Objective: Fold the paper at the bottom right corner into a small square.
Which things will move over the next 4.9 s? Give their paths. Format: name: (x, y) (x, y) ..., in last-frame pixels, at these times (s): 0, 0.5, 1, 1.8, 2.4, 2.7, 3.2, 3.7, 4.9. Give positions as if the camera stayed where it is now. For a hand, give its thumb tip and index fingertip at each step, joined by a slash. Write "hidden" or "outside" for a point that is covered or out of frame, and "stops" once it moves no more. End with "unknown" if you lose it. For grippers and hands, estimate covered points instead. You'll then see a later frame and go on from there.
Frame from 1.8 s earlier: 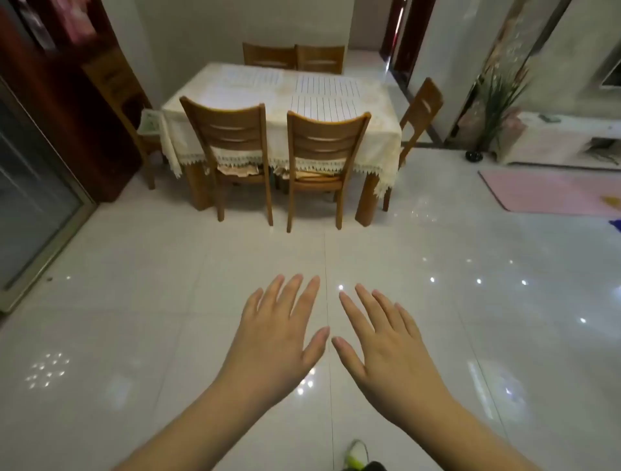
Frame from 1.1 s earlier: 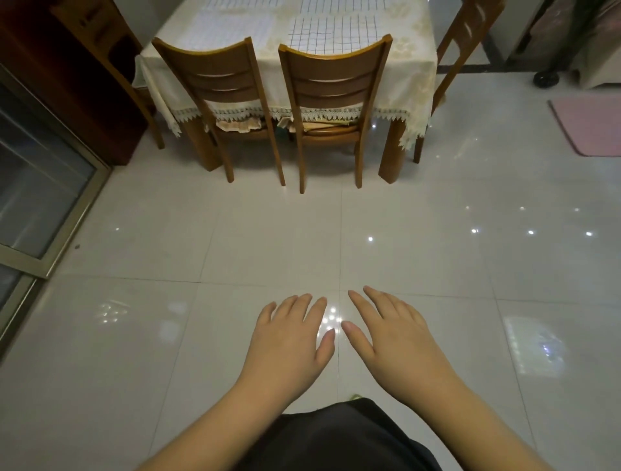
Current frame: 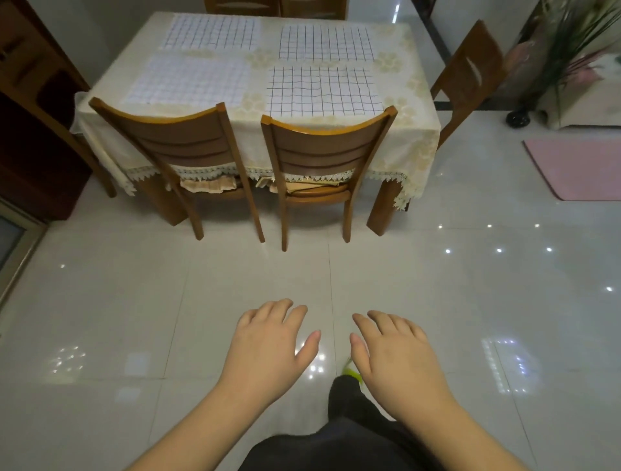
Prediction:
left hand: (312, 335)/(298, 328) (364, 206)/(352, 192) (315, 141)/(308, 149) (314, 63)/(310, 66) (314, 54)/(314, 55) (310, 66)/(311, 70) (318, 77)/(326, 78) (315, 75)/(323, 72) (320, 61)/(321, 62)
right hand: (357, 337)/(361, 333) (387, 199)/(378, 223) (337, 145)/(339, 155) (322, 75)/(323, 83) (319, 88)/(325, 77) (309, 86)/(317, 82) (321, 104)/(328, 106) (321, 103)/(327, 106) (322, 110)/(331, 113)

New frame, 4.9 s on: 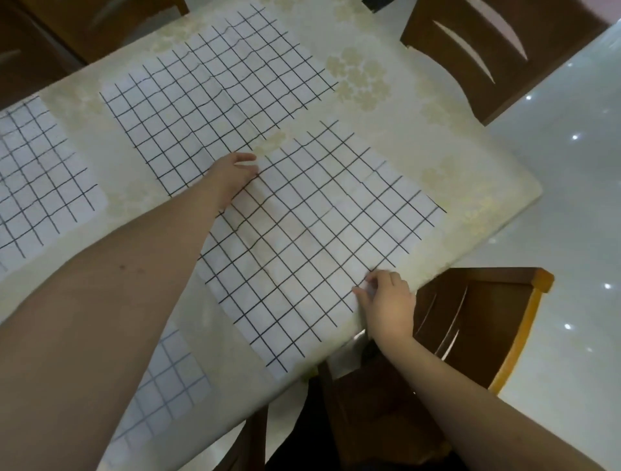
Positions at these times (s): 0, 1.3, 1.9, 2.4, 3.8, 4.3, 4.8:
white sheet with black grid pattern: (315, 236) (294, 226) (287, 244) (237, 273) (305, 268) stops
left hand: (260, 168)/(257, 160) (207, 170)/(221, 165) (159, 164)/(161, 161) (86, 188)/(91, 181) (220, 253)/(202, 244) (229, 284)/(235, 299) (271, 317)/(262, 321)
right hand: (355, 286)/(368, 278) (363, 268)/(367, 269) (405, 229)/(403, 228) (361, 285)/(361, 292) (329, 208)/(325, 206) (316, 218)/(329, 220) (326, 232)/(335, 237)

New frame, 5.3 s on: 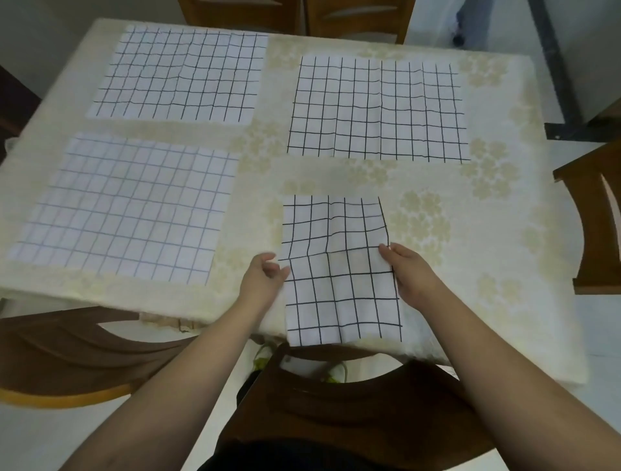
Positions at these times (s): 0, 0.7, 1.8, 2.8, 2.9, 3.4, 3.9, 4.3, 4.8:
white sheet with black grid pattern: (340, 267) (359, 271) (302, 308) (347, 287) (348, 286) (341, 294) (357, 276) (371, 273) (330, 277)
left hand: (288, 265)/(277, 256) (307, 256)/(305, 225) (243, 262)/(247, 264) (305, 257)/(312, 252) (312, 281)/(316, 278) (318, 315)/(312, 298) (347, 298)/(337, 263) (343, 270)/(346, 262) (316, 320)/(319, 304)
right hand: (377, 247)/(372, 251) (415, 256)/(421, 252) (389, 304)/(391, 305) (386, 260)/(388, 255) (372, 256)/(372, 249) (355, 254)/(369, 266) (362, 238)/(377, 256) (394, 210)/(393, 237) (398, 273)/(391, 286)

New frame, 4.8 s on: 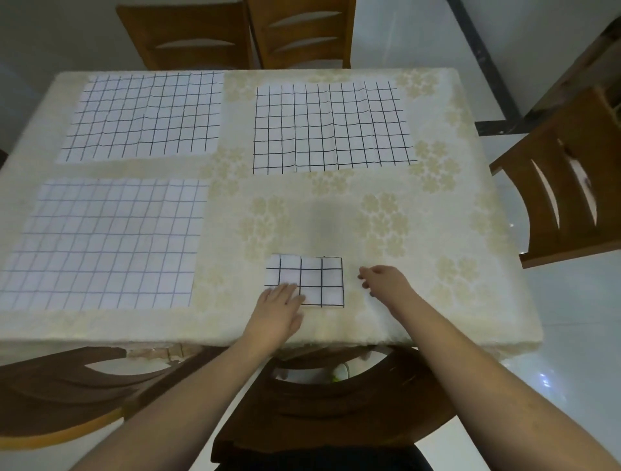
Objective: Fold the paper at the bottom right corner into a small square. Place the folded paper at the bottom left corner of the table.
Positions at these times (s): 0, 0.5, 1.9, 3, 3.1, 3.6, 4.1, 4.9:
white sheet with black grid pattern: (306, 281) (304, 281) (310, 278) (350, 447) outside outside outside outside
left hand: (298, 323)/(298, 307) (272, 285)/(260, 279) (279, 276)/(281, 266) (295, 396)/(303, 410) (329, 413)/(338, 424) outside outside outside
right hand: (363, 267)/(359, 280) (333, 280)/(348, 275) (349, 260)/(344, 270) outside outside outside outside outside

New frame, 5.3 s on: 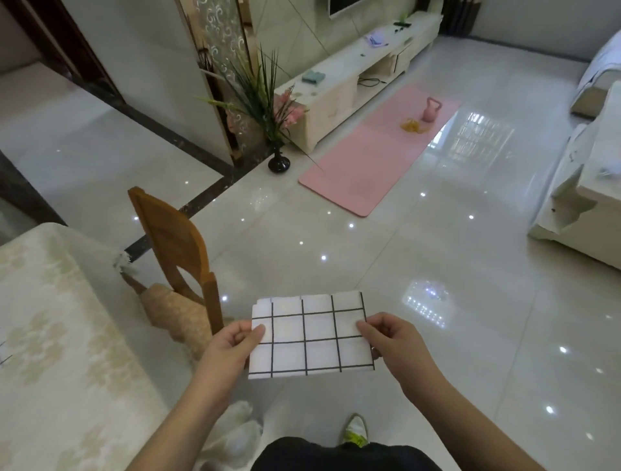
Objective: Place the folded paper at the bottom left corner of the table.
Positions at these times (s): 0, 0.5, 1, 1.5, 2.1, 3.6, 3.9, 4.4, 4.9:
white sheet with black grid pattern: (310, 334) (273, 251) (240, 169) (236, 121) (188, 106) (47, 137) (22, 173) (13, 229) (16, 255)
left hand: (262, 328)/(268, 333) (233, 251)/(237, 252) (204, 168)/(207, 171) (207, 127)/(211, 129) (161, 114)/(164, 116) (35, 155)/(40, 154) (19, 194)/(27, 194) (9, 249)/(20, 252) (15, 277)/(25, 282)
right hand: (357, 324)/(360, 335) (313, 237)/(314, 245) (273, 160)/(275, 167) (258, 109)/(262, 118) (207, 96)/(209, 101) (51, 128)/(53, 131) (18, 162)/(25, 166) (9, 218)/(13, 221) (10, 246)/(12, 243)

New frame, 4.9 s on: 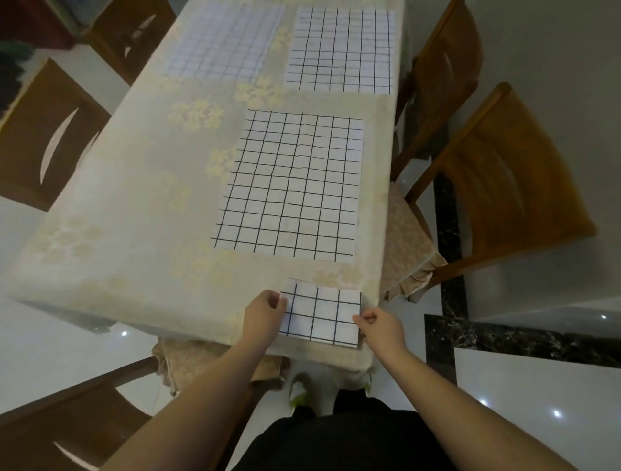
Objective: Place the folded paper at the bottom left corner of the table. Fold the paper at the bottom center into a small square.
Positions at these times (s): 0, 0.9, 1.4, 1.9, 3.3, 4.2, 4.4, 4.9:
left hand: (283, 296)/(280, 298) (309, 322)/(300, 286) (312, 318)/(300, 278) (334, 343)/(325, 324) (379, 287)/(359, 275) (293, 189)/(289, 174) (288, 186)/(286, 172) (268, 185)/(274, 174)
right hand: (353, 315)/(358, 320) (328, 315)/(349, 290) (338, 316)/(355, 283) (373, 355)/(385, 325) (410, 296)/(409, 269) (328, 176)/(325, 163) (317, 183)/(318, 172) (321, 184)/(324, 180)

